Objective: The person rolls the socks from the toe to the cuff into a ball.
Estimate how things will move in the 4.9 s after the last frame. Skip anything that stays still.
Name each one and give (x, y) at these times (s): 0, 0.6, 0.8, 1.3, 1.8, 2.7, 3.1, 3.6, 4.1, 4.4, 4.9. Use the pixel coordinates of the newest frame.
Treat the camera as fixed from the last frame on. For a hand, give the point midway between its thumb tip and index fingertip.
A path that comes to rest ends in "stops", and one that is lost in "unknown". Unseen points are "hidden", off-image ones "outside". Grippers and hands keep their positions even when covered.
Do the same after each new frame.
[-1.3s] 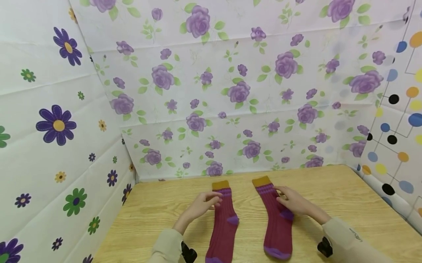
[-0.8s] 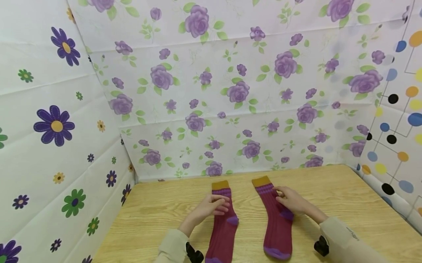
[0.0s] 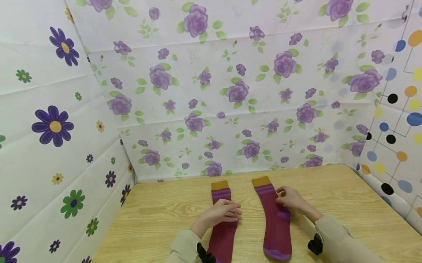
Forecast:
maroon sock with mustard cuff and purple toe: (276, 218) (274, 218) (274, 218) (269, 219) (264, 216) (260, 209) (258, 207) (253, 210) (246, 211) (243, 211) (236, 214)
left hand: (236, 203) (245, 205) (246, 205) (249, 207) (254, 211) (253, 223) (248, 228) (237, 234) (229, 237) (226, 242) (220, 247)
right hand: (272, 194) (267, 197) (267, 194) (259, 188) (257, 185) (257, 177) (257, 174) (253, 173) (250, 173) (246, 173) (239, 176)

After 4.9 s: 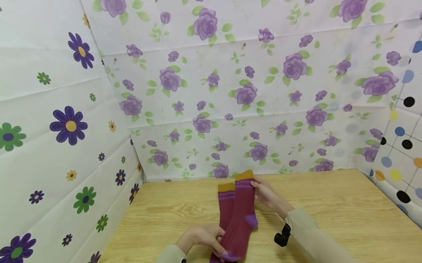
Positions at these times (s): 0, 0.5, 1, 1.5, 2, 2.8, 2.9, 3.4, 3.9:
maroon sock with mustard cuff and purple toe: (243, 216) (237, 217) (231, 217) (229, 216) (229, 217) (229, 221) stops
left hand: (225, 249) (221, 251) (217, 253) (211, 252) (208, 251) (210, 244) (210, 244) (212, 237) (214, 226)
right hand: (246, 178) (240, 179) (232, 178) (226, 180) (228, 183) (231, 192) (231, 193) (233, 193) (234, 198)

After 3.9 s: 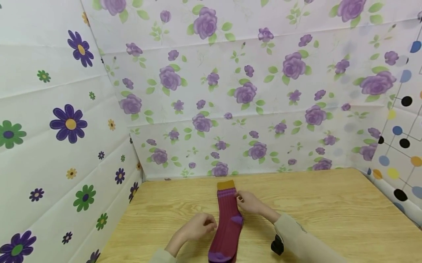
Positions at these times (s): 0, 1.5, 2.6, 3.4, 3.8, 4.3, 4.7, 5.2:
left hand: (213, 224) (212, 223) (215, 245) unknown
right hand: (233, 197) (234, 218) (222, 256) (219, 257) (220, 258) (218, 252) (219, 250) (220, 248)

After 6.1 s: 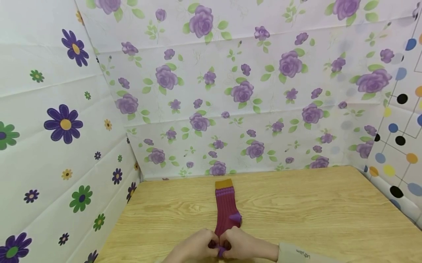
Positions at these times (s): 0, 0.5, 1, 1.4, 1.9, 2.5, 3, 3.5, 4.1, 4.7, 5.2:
maroon sock with mustard cuff and purple toe: (228, 218) (227, 216) (227, 215) (227, 214) (227, 215) (227, 214) (227, 213) (226, 211) stops
maroon sock with mustard cuff and purple toe: (226, 219) (226, 217) (227, 217) (226, 216) (226, 216) (227, 215) (226, 214) (226, 212) stops
left hand: (217, 249) (218, 243) (220, 242) (217, 249) (219, 246) (218, 240) (218, 236) (219, 234) (219, 241) (218, 237) (217, 235)
right hand: (220, 249) (220, 244) (222, 242) (221, 241) (221, 242) (224, 242) (224, 238) (225, 237) (224, 235) stops

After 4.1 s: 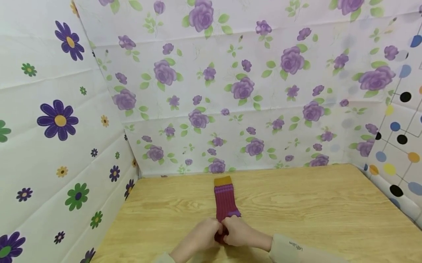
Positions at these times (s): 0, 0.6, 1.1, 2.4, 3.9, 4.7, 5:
left hand: (218, 239) (217, 236) (216, 234) (218, 225) (219, 226) (220, 221) (220, 219)
right hand: (223, 233) (224, 233) (224, 231) (222, 230) (226, 225) (224, 221) (224, 220)

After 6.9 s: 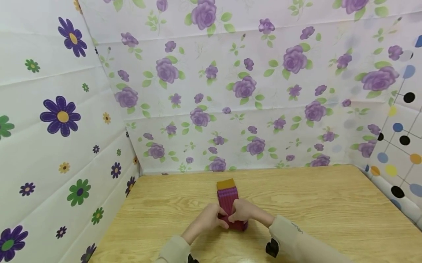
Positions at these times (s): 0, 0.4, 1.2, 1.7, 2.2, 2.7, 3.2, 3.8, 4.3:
maroon sock with mustard cuff and purple toe: (228, 205) (227, 204) (227, 200) (227, 200) (227, 199) (228, 198) (230, 198) stops
left hand: (227, 221) (227, 219) (223, 212) (223, 210) (224, 206) (225, 207) (226, 205) (226, 209) (228, 205)
right hand: (231, 217) (230, 217) (226, 217) (229, 213) (230, 210) (231, 211) (230, 210) (231, 208) (233, 206)

